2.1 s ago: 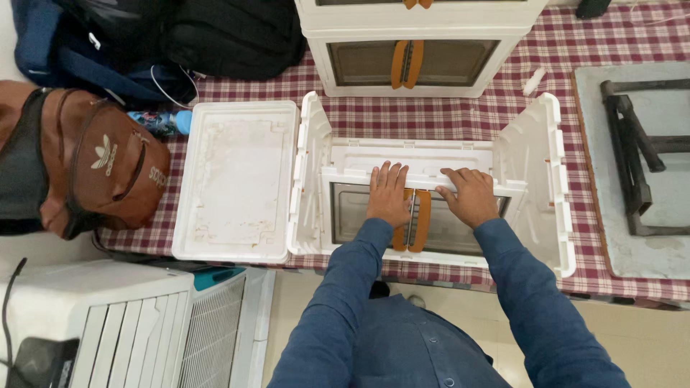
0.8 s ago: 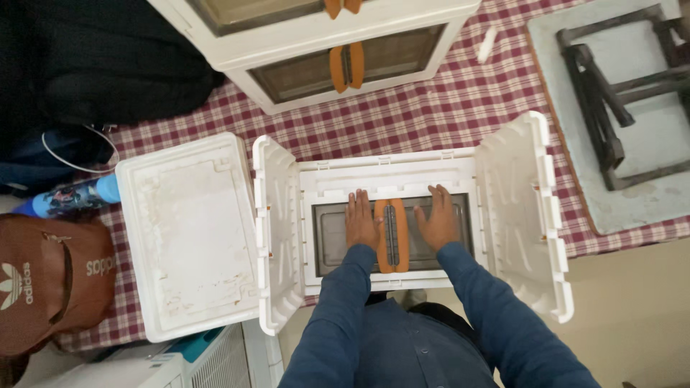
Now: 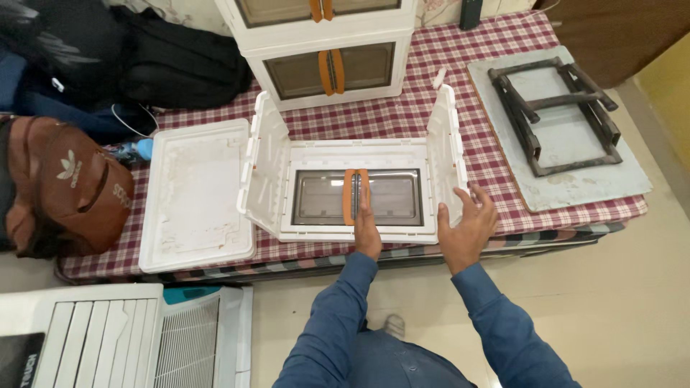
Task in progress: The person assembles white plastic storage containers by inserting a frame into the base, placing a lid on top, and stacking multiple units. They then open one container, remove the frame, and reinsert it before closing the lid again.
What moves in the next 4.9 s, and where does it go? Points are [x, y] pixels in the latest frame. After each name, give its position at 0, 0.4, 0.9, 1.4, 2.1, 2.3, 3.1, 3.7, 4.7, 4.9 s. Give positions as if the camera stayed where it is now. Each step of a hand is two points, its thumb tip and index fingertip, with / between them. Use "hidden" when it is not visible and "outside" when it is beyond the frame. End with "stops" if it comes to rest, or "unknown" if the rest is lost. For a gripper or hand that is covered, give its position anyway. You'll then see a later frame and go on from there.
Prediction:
white folding storage box with orange handles: [356, 185] [353, 199] [343, 187] [344, 184] [337, 201] [333, 200] [351, 183] [355, 180] [359, 191] [360, 189]
left hand: [362, 204]/[363, 186] [333, 223]/[337, 203] [312, 228]/[315, 211] [295, 234]/[299, 219] [257, 224]/[234, 214] [267, 219]/[236, 206] [342, 234]/[336, 220] [342, 245]/[342, 229] [363, 251]/[343, 237] [365, 248]/[344, 240]
right hand: [441, 208]/[457, 191] [429, 219]/[437, 199] [370, 236]/[363, 216] [366, 237]/[359, 220] [279, 223]/[274, 196] [287, 223]/[286, 198] [378, 226]/[386, 209] [378, 239]/[382, 215] [431, 226]/[452, 208] [426, 213]/[436, 212]

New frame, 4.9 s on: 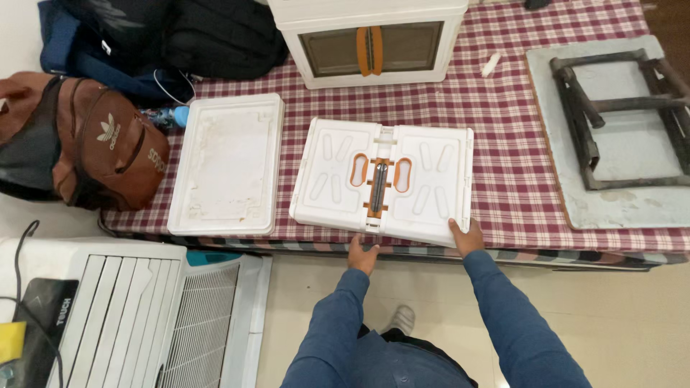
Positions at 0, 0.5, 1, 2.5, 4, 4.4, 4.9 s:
white folding storage box with orange handles: [383, 181] [381, 183] [430, 184] [486, 155] stops
white rectangular plastic frame: [227, 163] [227, 163] [227, 163] [227, 163] [221, 161] [225, 163] [277, 156]
left hand: [378, 243]/[359, 230] [376, 222]/[353, 226] [412, 223]/[398, 214] [441, 205]/[426, 178] [214, 233]/[210, 232] [212, 237]/[204, 239] [224, 232]/[222, 226]
right hand: [449, 218]/[461, 216] [447, 210]/[454, 217] [494, 233]/[497, 239] [450, 222]/[441, 225] [249, 221]/[260, 224] [255, 219]/[260, 221] [311, 220]/[313, 217]

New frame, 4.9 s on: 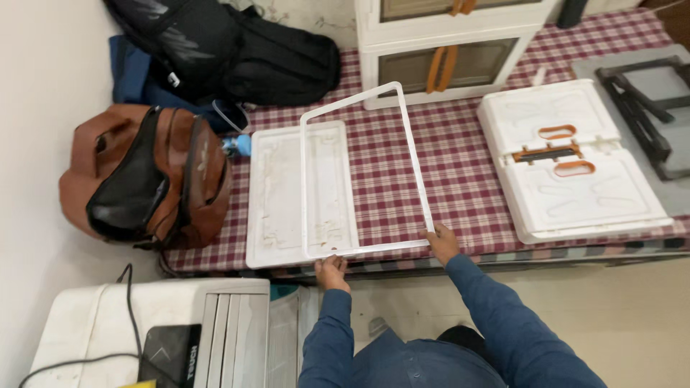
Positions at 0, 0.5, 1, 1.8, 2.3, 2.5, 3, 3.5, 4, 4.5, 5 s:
white rectangular plastic frame: [362, 175] [480, 175] [578, 164] [619, 111] [576, 160] [564, 158] [556, 162] [552, 164] [556, 155] stops
left hand: [332, 253]/[321, 248] [406, 241]/[399, 229] [492, 226]/[482, 215] [599, 190]/[593, 185] [545, 206]/[540, 198] [528, 209]/[525, 198] [521, 207]/[513, 195] [526, 206]/[520, 195] [524, 211]/[501, 204] [488, 256]/[471, 246] [412, 276]/[396, 268]
right hand: [423, 231]/[421, 229] [555, 248]/[548, 233] outside outside [575, 244]/[573, 218] [566, 237]/[565, 221] [614, 214]/[660, 214] [609, 218]/[659, 222] [609, 224]/[622, 233] [552, 249]/[535, 253] [472, 252]/[464, 254]

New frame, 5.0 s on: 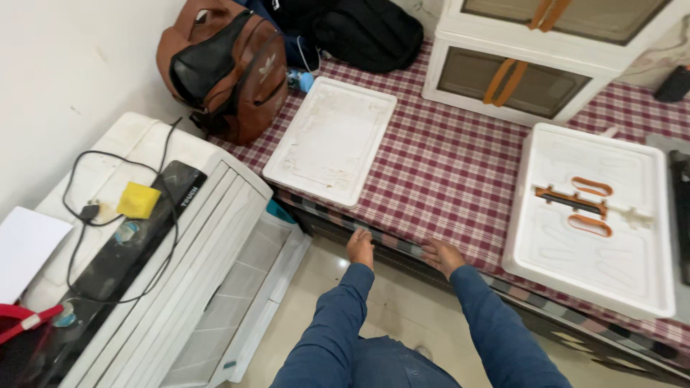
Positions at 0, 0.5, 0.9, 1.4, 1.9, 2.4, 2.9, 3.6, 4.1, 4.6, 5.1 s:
stained white plastic lid: [331, 140] [331, 140] [329, 136] [335, 125] [378, 153] [479, 185] [563, 219] [591, 206] [590, 201] [583, 204] [577, 204]
left hand: [368, 229]/[362, 222] [287, 202]/[285, 198] [269, 189]/[265, 184] [272, 188]/[273, 191] [305, 185]/[316, 191] [403, 230]/[395, 224] [478, 245]/[465, 233] [519, 229]/[505, 218] [533, 238]/[519, 227] [534, 246]/[519, 239] [525, 251]/[511, 245]
right hand: [431, 235]/[427, 239] [343, 191]/[344, 200] [335, 179]/[339, 195] [353, 164]/[354, 170] [418, 181]/[418, 180] [550, 254]/[553, 246] [651, 313]/[645, 303] [689, 285]/[678, 281] [680, 281]/[683, 282] [682, 291]/[683, 290] [673, 296]/[675, 290]

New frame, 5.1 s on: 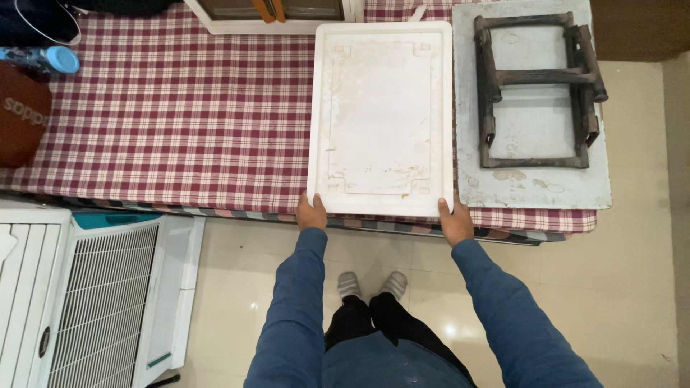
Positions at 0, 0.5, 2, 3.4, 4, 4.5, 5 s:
stained white plastic lid: [382, 116] [385, 115] [384, 104] [388, 116] [381, 114] [350, 131] [228, 175]
left hand: [317, 194]/[309, 190] [320, 191]/[310, 188] [327, 40]/[325, 56] [322, 130]/[328, 142] [318, 154]/[322, 163] [301, 178]/[302, 178] [200, 228]/[207, 228]
right hand: [442, 200]/[450, 190] [442, 189]/[448, 183] [450, 26]/[452, 41] [454, 122]/[446, 134] [448, 142]/[440, 153] [408, 167]/[413, 178] [293, 192]/[309, 196]

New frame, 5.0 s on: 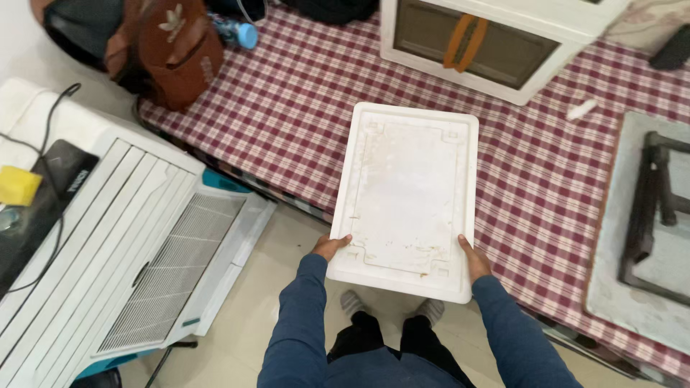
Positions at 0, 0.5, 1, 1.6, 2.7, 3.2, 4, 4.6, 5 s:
stained white plastic lid: [406, 198] [344, 174] [319, 122] [312, 90] [300, 78] [295, 77] stops
left hand: [352, 237]/[348, 238] [289, 214]/[289, 215] [263, 148]/[263, 154] [242, 97]/[242, 108] [241, 81]/[221, 69] [312, 86]/[304, 68] [420, 82]/[419, 59] outside outside
right hand: [461, 237]/[460, 245] [389, 189]/[393, 202] [353, 124]/[361, 135] [328, 100]/[336, 111] [341, 90]/[350, 101] [408, 100]/[409, 104] [493, 89]/[496, 87] [525, 1]/outside outside

